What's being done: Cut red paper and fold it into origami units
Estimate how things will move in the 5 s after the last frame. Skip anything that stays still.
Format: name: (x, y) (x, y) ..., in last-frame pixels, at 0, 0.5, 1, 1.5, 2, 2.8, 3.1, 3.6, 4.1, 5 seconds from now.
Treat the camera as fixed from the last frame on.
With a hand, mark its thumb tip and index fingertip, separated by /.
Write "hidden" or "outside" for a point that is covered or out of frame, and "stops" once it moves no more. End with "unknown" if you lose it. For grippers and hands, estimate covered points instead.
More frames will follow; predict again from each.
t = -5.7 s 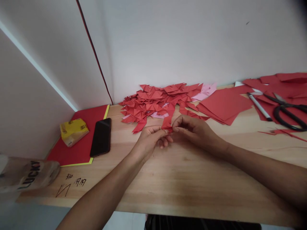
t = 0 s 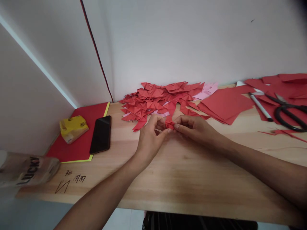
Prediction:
left hand: (171, 130)/(165, 126) (171, 130)/(171, 128) (172, 130)/(168, 129) (173, 130)/(168, 130) (173, 131)/(170, 129) (171, 132)/(170, 131) (174, 132)/(171, 128) (176, 130)/(169, 129) (177, 131)/(170, 130) (177, 130)/(171, 133)

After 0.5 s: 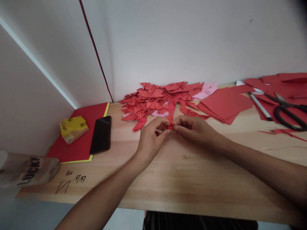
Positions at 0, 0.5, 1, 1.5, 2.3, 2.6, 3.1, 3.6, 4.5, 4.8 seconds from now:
left hand: (171, 130)/(170, 127) (172, 130)/(168, 129) (173, 130)/(167, 130) (172, 131)/(170, 129) (171, 132)/(170, 130) (173, 132)/(171, 128) (175, 130)/(169, 129) (177, 131)/(170, 130) (176, 130)/(170, 132) (172, 135)/(171, 136)

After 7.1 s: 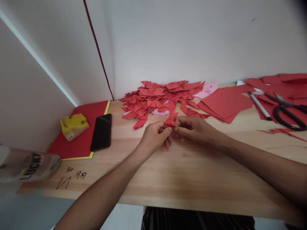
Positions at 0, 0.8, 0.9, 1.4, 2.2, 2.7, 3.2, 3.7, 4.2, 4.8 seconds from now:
small folded red paper piece: (171, 122) (168, 121) (169, 122) (172, 124) (171, 122) (171, 121) (170, 118) (168, 115) (173, 123) (173, 124)
left hand: (170, 130)/(170, 134) (162, 127)/(161, 130) (162, 128)/(162, 131) (168, 127)/(167, 133) (163, 125)/(164, 130) (166, 122)/(162, 124) (163, 120)/(160, 123) (158, 116)/(154, 118) (168, 125)/(172, 119) (168, 127)/(172, 119)
right hand: (175, 130)/(180, 132) (180, 118)/(178, 114) (180, 118)/(175, 118) (177, 123)/(173, 119) (178, 119)/(176, 121) (179, 118)/(176, 120) (180, 116)/(177, 117) (181, 117)/(178, 116) (179, 120)/(174, 117) (177, 121)/(174, 118)

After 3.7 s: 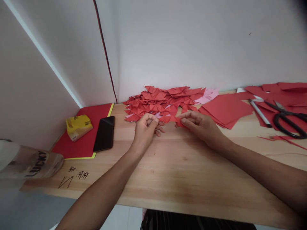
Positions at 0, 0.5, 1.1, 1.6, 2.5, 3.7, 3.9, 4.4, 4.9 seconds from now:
small folded red paper piece: (170, 119) (175, 127) (175, 127) (174, 128) (174, 130) (173, 134) (173, 133) (173, 130) (174, 123)
left hand: (160, 119)/(156, 122) (170, 129)/(173, 123) (170, 131)/(174, 123) (170, 130)/(174, 128) (170, 131)/(176, 130) (171, 132)/(173, 136) (169, 132)/(172, 135) (168, 128)/(173, 128) (169, 125)/(170, 131)
right hand: (182, 121)/(180, 120) (180, 124)/(175, 121) (178, 125)/(176, 122) (176, 128)/(173, 124) (177, 128)/(177, 131) (176, 131)/(178, 134) (177, 132)/(177, 135) (177, 127)/(178, 130) (183, 122)/(181, 125)

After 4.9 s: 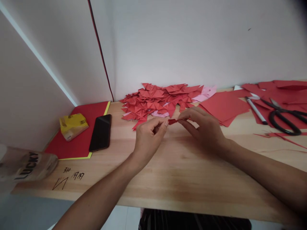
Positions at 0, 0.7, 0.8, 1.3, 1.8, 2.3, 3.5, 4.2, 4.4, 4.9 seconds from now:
left hand: (167, 123)/(168, 129) (173, 127)/(175, 130) (173, 128)/(175, 129) (169, 126)/(172, 130) (169, 127)/(172, 131) (171, 130)/(174, 131) (171, 127)/(170, 129) (170, 127)/(171, 129) (169, 125)/(170, 128) (168, 125)/(171, 130)
right hand: (181, 120)/(179, 123) (181, 128)/(175, 131) (180, 129)/(174, 131) (177, 130)/(173, 133) (176, 126)/(176, 129) (176, 126)/(177, 128) (173, 126)/(174, 128) (171, 128)/(176, 129) (172, 126)/(175, 128) (176, 126)/(173, 127)

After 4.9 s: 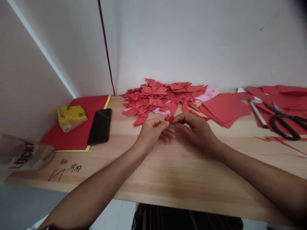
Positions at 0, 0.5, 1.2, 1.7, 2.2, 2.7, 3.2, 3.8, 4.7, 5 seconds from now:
left hand: (169, 123)/(172, 128) (169, 124)/(171, 129) (169, 123)/(171, 128) (171, 126)/(172, 131) (170, 125)/(170, 130) (172, 126)/(171, 130) (171, 129)/(171, 131) stops
right hand: (177, 124)/(175, 124) (175, 126)/(173, 127) (175, 124)/(175, 126) (174, 126)/(178, 126) (174, 125)/(176, 124) (174, 124)/(179, 129) (174, 126)/(180, 132) (174, 125)/(179, 133) (175, 129)/(184, 136) (176, 126)/(180, 136)

